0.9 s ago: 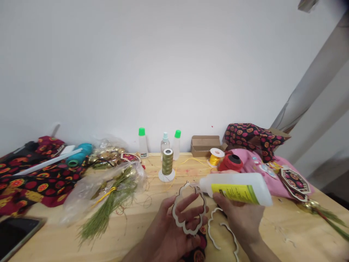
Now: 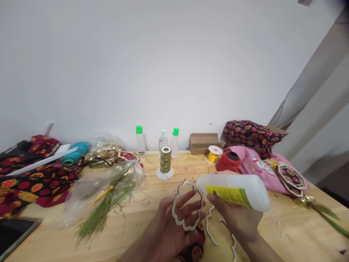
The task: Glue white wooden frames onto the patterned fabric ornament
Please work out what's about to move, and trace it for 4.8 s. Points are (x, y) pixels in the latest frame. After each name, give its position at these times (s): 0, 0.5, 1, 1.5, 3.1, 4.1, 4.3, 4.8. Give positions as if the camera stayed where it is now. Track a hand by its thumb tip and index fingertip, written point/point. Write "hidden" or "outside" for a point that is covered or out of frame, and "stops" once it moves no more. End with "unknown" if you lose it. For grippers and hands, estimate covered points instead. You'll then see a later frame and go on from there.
glue bottle with yellow label: (235, 186) (236, 186) (234, 189) (233, 190) hidden (219, 201) (229, 191) (234, 182)

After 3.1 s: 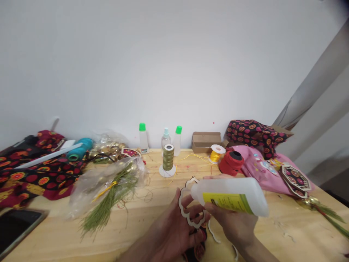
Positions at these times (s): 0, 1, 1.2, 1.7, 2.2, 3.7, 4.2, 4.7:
white scalloped wooden frame: (193, 203) (192, 202) (190, 199) (188, 201) (188, 201) (186, 198) (182, 195) (180, 194)
glue bottle with yellow label: hidden (223, 200) (233, 190) (239, 181) (238, 181) (241, 182) (243, 164) (237, 165)
left hand: (182, 189)/(198, 196) (180, 188)/(198, 195) (178, 186)/(195, 189) (178, 186)/(194, 186) (178, 186)/(194, 185) (176, 184)/(192, 183) (172, 182)/(189, 180) (168, 182)/(189, 180)

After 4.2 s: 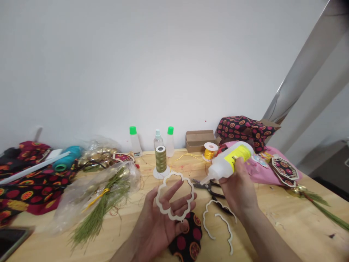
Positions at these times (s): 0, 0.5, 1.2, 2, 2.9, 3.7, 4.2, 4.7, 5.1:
white scalloped wooden frame: (176, 196) (173, 196) (179, 199) (176, 196) (174, 193) (172, 192) stops
glue bottle with yellow label: (230, 161) (225, 162) (224, 177) (225, 178) (225, 179) (222, 185) stops
left hand: (164, 184)/(182, 181) (160, 184)/(182, 181) (168, 188)/(184, 184) (167, 186)/(181, 181) (164, 184)/(179, 180) (160, 182)/(177, 178) stops
right hand: (236, 157)/(225, 156) (218, 164)/(215, 152) (203, 181)/(213, 158) (204, 183)/(217, 157) (203, 185)/(216, 158) (199, 194)/(212, 164) (198, 200)/(206, 169) (198, 199)/(205, 175) (198, 198)/(205, 179)

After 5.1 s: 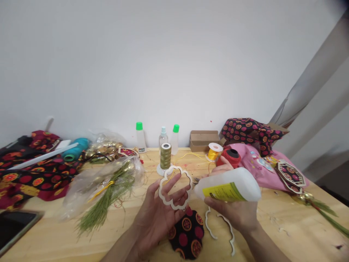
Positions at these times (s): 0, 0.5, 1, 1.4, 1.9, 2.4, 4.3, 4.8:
white scalloped wooden frame: (176, 187) (176, 187) (176, 187) (179, 189) (179, 189) (181, 191) (189, 198) (189, 198)
glue bottle with yellow label: (227, 186) (225, 191) (225, 191) (222, 194) (221, 196) (221, 196) (225, 195) (226, 192)
left hand: (165, 178)/(180, 175) (166, 178)/(179, 174) (167, 179)/(178, 174) (169, 179)/(180, 175) (169, 179)/(181, 175) (172, 181)/(181, 175) (179, 187)/(188, 186) (179, 186)/(185, 194)
right hand: (204, 196)/(212, 178) (201, 207)/(209, 183) (201, 207)/(208, 180) (202, 211)/(204, 178) (201, 215)/(204, 188) (202, 213)/(205, 180) (203, 204)/(202, 184) (204, 200)/(206, 178)

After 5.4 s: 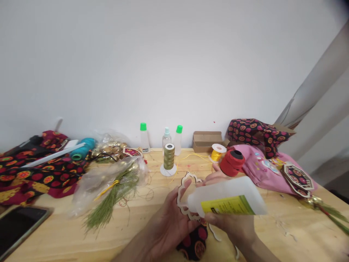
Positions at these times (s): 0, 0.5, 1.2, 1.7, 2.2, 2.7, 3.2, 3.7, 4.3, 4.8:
white scalloped wooden frame: (191, 196) (185, 199) (187, 201) (188, 204) stops
glue bottle with yellow label: (225, 198) (245, 161) (240, 175) (226, 180) (228, 174) (229, 171) (225, 171) (257, 153) (234, 174) (224, 176)
left hand: (181, 185)/(190, 180) (172, 184)/(191, 180) (175, 185)/(194, 182) (177, 189)/(196, 184) (177, 189)/(195, 183) (175, 188)/(194, 182) (175, 188)/(194, 183) (171, 188)/(195, 186) (171, 188)/(198, 185) (173, 186)/(196, 185)
right hand: (206, 216)/(209, 180) (252, 157)/(239, 155) (215, 182)/(221, 165) (201, 188)/(207, 175) (202, 180)/(207, 173) (205, 177)/(210, 174) (199, 178)/(205, 173) (255, 149)/(247, 150) (209, 180)/(215, 167) (197, 183)/(205, 178)

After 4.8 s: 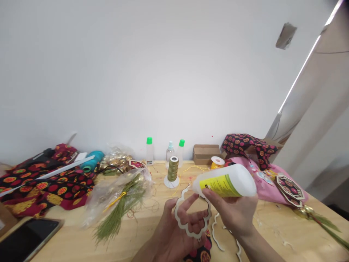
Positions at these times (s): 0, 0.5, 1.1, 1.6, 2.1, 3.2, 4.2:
white scalloped wooden frame: (193, 212) (193, 212) (192, 211) (188, 207) (182, 201) stops
glue bottle with yellow label: (224, 183) (223, 182) (227, 178) (235, 175) (228, 168) (232, 169) (231, 185)
left hand: (181, 195)/(200, 193) (181, 195)/(200, 193) (179, 193)/(199, 191) (177, 192)/(194, 189) (170, 189)/(190, 187) (172, 186)/(192, 187) (173, 186)/(192, 186)
right hand: (203, 189)/(209, 185) (201, 187)/(206, 185) (206, 184)/(212, 178) (217, 179)/(223, 173) (228, 162)/(222, 163) (217, 177)/(220, 168) (209, 199)/(215, 189)

